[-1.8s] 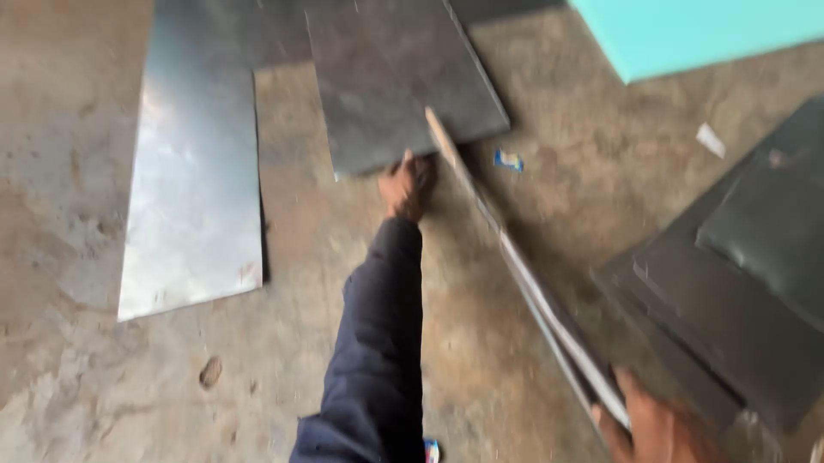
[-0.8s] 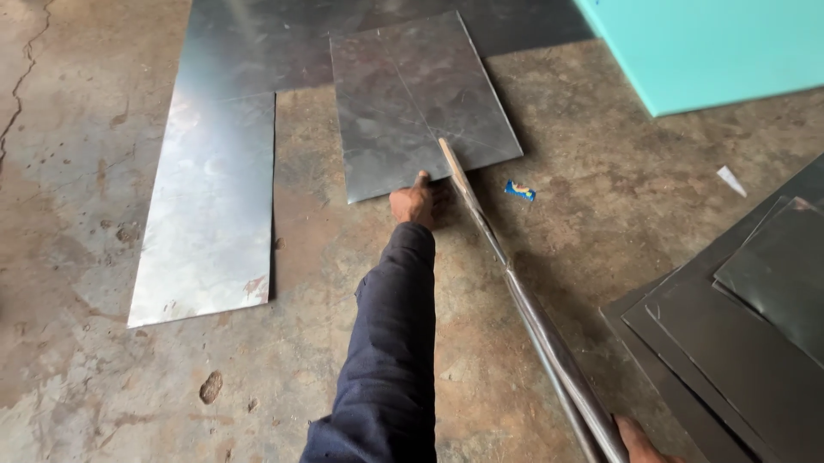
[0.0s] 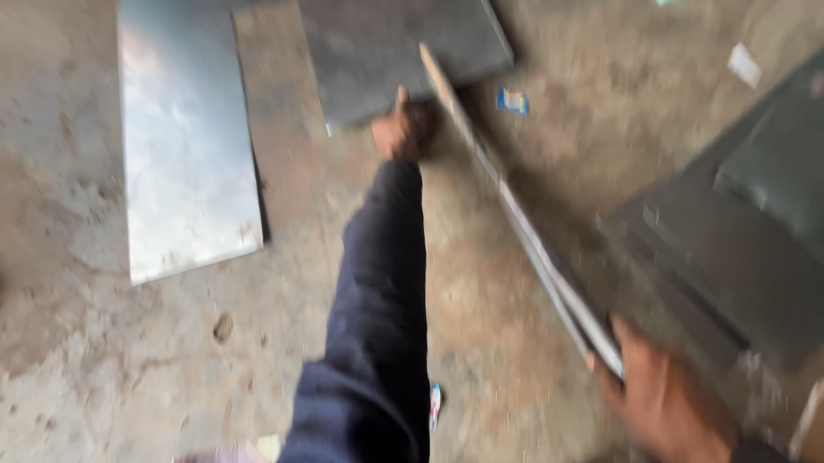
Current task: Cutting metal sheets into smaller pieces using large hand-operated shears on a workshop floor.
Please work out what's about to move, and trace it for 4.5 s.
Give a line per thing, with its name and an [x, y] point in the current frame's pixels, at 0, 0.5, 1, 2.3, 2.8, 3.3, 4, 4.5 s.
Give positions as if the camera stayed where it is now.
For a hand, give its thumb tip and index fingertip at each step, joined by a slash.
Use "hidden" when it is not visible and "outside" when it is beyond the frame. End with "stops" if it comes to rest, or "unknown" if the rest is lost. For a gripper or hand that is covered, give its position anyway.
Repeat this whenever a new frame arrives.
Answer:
long-handled metal shears: [512, 208] [516, 211] [518, 213] hidden hidden [512, 186] [514, 198] [510, 200]
grey metal sheet: [402, 49] [404, 1] [403, 13] [404, 14] [407, 11] [409, 14] [407, 34] [408, 50]
left hand: [403, 90]/[416, 108] [407, 76]/[416, 87] [409, 86]/[418, 94] [412, 89]/[423, 95] [415, 90]/[422, 91] [415, 100]/[420, 104] stops

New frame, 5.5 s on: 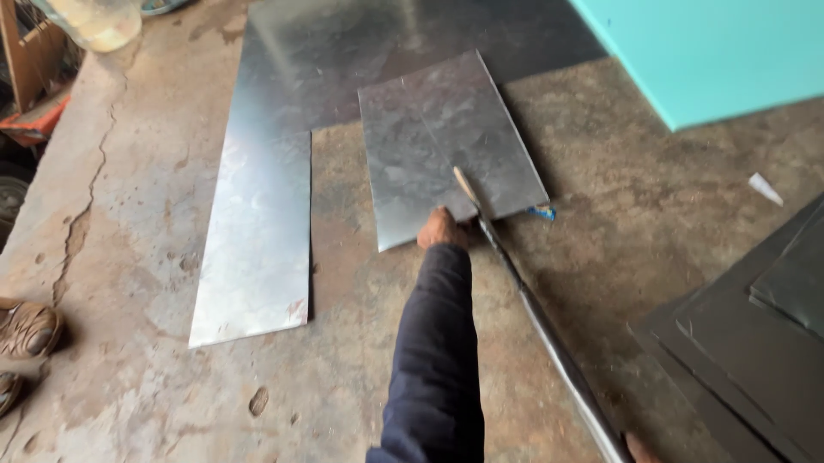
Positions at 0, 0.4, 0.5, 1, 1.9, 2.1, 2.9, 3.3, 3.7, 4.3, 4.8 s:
long-handled metal shears: [524, 310] [525, 310] [524, 311] [533, 330] [524, 320] [527, 316] [524, 324] [536, 324] [532, 334] [524, 333] [541, 355]
grey metal sheet: [444, 149] [443, 166] [448, 172] [450, 177] [444, 173] [454, 174] [452, 191] [467, 197] [462, 201] [456, 200] [463, 211]
left hand: [438, 208]/[442, 217] [437, 224]/[440, 229] [442, 233]/[446, 238] [444, 236]/[449, 244] [447, 228]/[451, 230] [448, 229]/[452, 231] [454, 243]/[459, 246] [468, 253]/[473, 256] [460, 259]/[466, 257] [458, 258]/[465, 262] [460, 271]/[470, 269]

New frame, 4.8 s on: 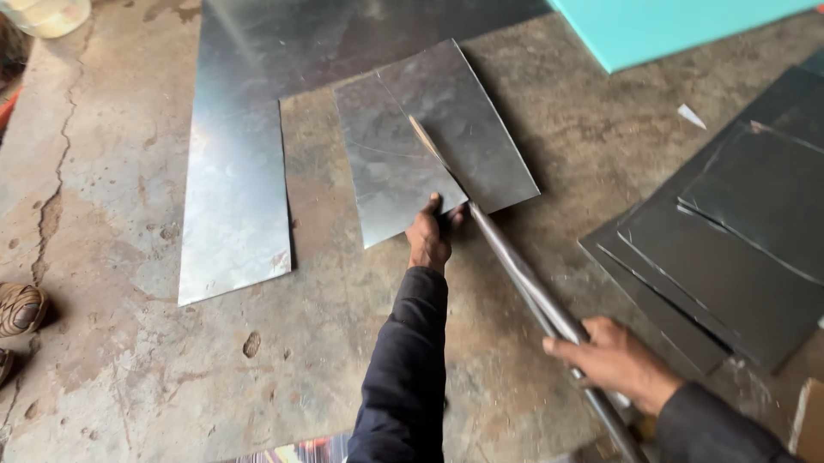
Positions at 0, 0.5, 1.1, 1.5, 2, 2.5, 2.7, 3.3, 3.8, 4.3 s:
grey metal sheet: [431, 144] [431, 140] [440, 152] [437, 148] [435, 153] [432, 149] [432, 153] [443, 166] stops
left hand: [434, 197]/[442, 197] [440, 201]/[451, 204] [444, 200]/[451, 202] [439, 198]/[444, 199] [436, 201]/[443, 200] [443, 199]/[451, 203] [440, 202]/[450, 204] [444, 217]/[454, 218] [442, 211]/[453, 211] [441, 211]/[452, 210]
right hand: [550, 346]/[564, 357] [544, 318]/[565, 304] [563, 342]/[576, 320] [565, 350]/[573, 314] [556, 344]/[576, 318] [549, 339]/[568, 344] [546, 343]/[577, 355] [543, 325]/[563, 318] [542, 334]/[568, 316] [555, 346]/[567, 328]

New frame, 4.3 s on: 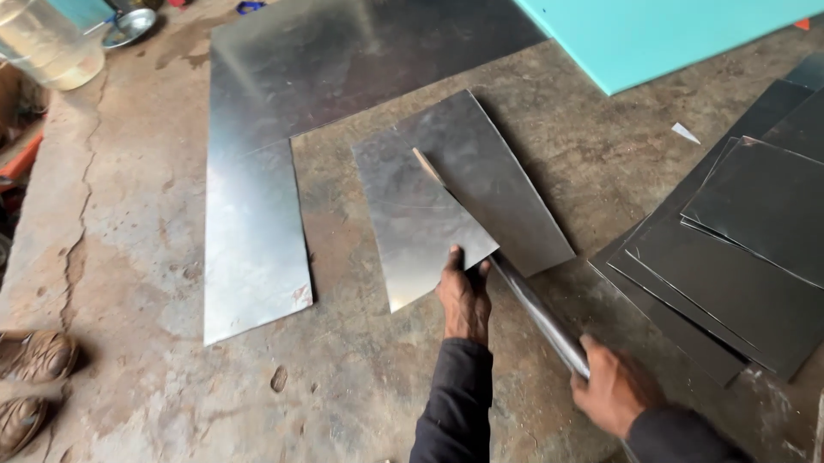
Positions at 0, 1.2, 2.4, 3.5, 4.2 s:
long-handled metal shears: [518, 286] [539, 292] [525, 295] [551, 313] [550, 316]
grey metal sheet: [451, 199] [454, 219] [452, 224] [450, 245] [444, 249]
left hand: [452, 247]/[462, 245] [475, 266]/[485, 266] [466, 267]/[471, 264] [486, 293]/[501, 290] [487, 292]/[501, 291]
right hand: [579, 379]/[590, 358] [554, 344]/[573, 347] [563, 361]/[572, 346] [563, 352]/[581, 340] [563, 360]/[581, 333]

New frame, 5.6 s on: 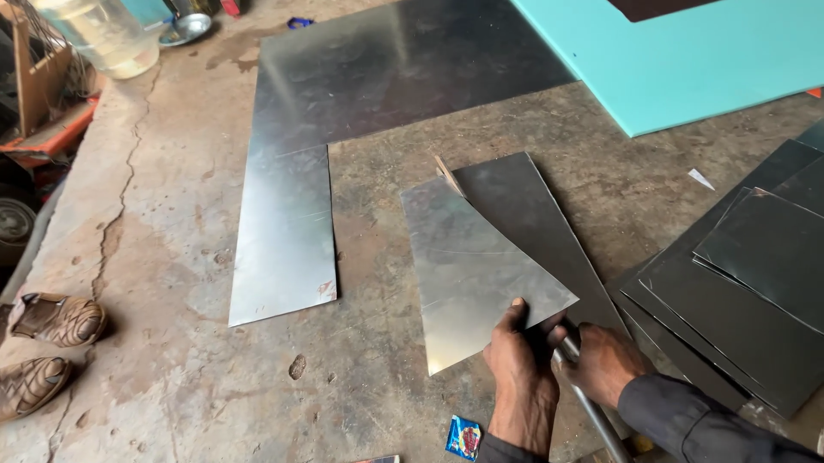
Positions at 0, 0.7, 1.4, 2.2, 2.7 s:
long-handled metal shears: [566, 347] [518, 273] [538, 325] [467, 247] [467, 247]
grey metal sheet: [474, 270] [461, 288] [442, 312] [435, 295] [341, 314]
left hand: [515, 304]/[522, 308] [497, 348]/[505, 355] [500, 387]/[480, 389] [465, 399]/[477, 414] [407, 304]/[395, 295]
right hand: [564, 360]/[584, 351] [556, 362]/[573, 355] [586, 407]/[601, 391] [490, 348]/[488, 339] [493, 311]/[439, 292]

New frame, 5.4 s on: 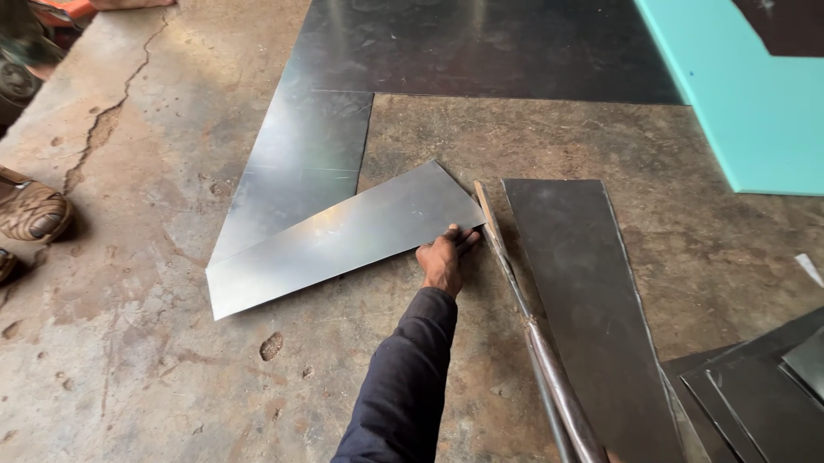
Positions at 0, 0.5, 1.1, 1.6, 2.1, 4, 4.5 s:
grey metal sheet: [348, 240] [341, 246] [333, 256] stops
dark tapered metal sheet: [590, 315] [590, 315] [590, 315] [603, 320] [608, 319] [353, 229] [359, 230]
left hand: [453, 226]/[458, 228] [450, 228]/[454, 228] [480, 254]/[481, 253] [551, 355]/[541, 294] [591, 395]/[586, 348] [374, 249]/[376, 253] [385, 253]/[388, 255]

